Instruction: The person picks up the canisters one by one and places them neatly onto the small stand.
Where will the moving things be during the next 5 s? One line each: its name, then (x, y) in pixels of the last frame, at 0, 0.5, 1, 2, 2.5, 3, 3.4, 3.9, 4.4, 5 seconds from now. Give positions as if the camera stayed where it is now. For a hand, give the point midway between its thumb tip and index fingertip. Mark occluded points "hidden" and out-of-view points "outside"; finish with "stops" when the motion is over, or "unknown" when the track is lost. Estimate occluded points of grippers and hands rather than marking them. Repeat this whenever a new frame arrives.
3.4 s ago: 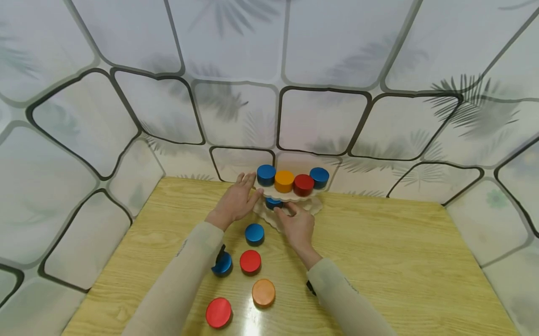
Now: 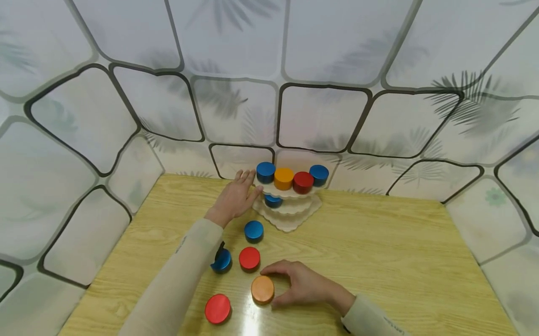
orange round canister: (262, 289) (262, 289) (264, 285) (276, 241) (283, 221) (291, 212) (291, 210) (291, 208) (291, 206) (291, 202)
right hand: (265, 288) (263, 287) (264, 283) (276, 240) (282, 220) (292, 212) (291, 210) (292, 207) (291, 205) (289, 204)

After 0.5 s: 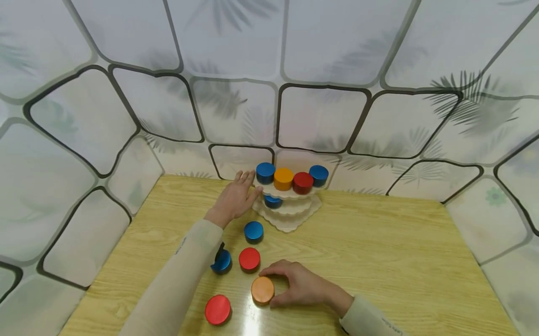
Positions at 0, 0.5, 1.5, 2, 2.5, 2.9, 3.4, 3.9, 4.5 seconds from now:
orange round canister: (262, 289) (263, 286) (276, 242) (282, 221) (290, 213) (291, 211) (291, 208) (291, 206) (291, 202)
right hand: (263, 288) (263, 284) (276, 240) (282, 221) (291, 213) (291, 210) (292, 208) (290, 206) (288, 204)

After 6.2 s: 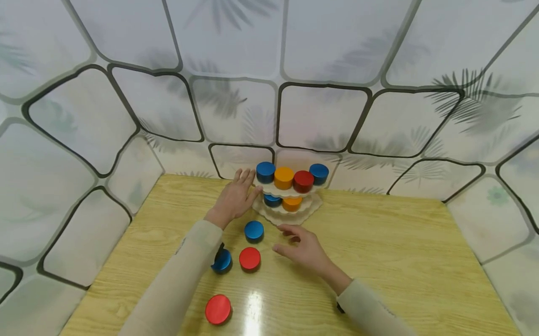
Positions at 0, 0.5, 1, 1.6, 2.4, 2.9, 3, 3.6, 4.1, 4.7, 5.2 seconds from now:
red round canister: (250, 259) (250, 259) (250, 259) (253, 257) (277, 238) (295, 220) (298, 219) (309, 208) (310, 205) stops
right hand: (275, 236) (256, 251) (252, 256) (253, 257) (278, 237) (295, 219) (297, 218) (310, 207) (311, 204) stops

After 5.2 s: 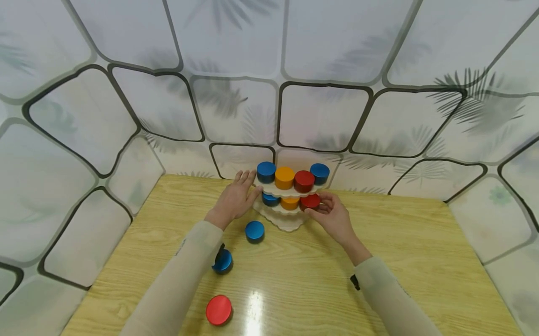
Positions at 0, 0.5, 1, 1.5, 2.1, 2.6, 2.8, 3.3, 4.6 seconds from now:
right hand: (312, 202) (311, 200) (312, 198) (314, 197) (325, 190) (327, 182) stops

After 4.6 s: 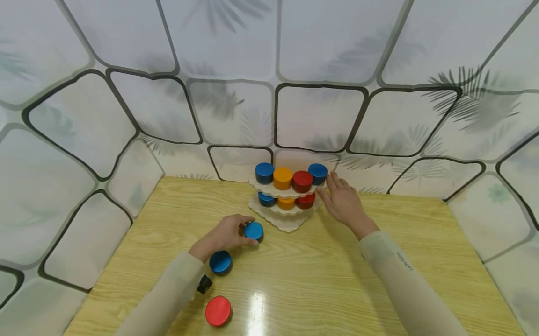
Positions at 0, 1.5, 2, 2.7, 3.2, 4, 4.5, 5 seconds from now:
blue round canister: (253, 232) (263, 225) (277, 226) (284, 224) (290, 223) (295, 221) stops
left hand: (256, 231) (265, 226) (280, 228) (283, 232) (284, 224) (287, 230) (290, 223) (288, 222)

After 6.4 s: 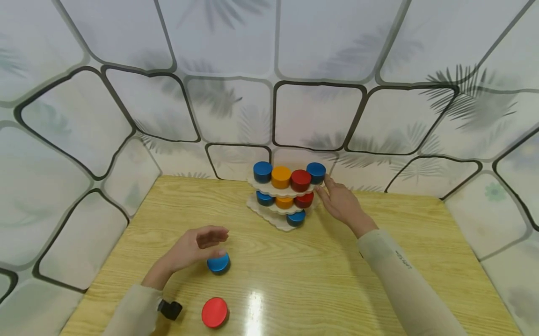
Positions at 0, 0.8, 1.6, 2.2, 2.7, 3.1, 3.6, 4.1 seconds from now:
blue round canister: (218, 262) (218, 261) (224, 245) (249, 228) (261, 224) (266, 222) (271, 220) (276, 220)
left hand: (225, 240) (224, 257) (231, 243) (255, 226) (265, 222) (271, 220) stops

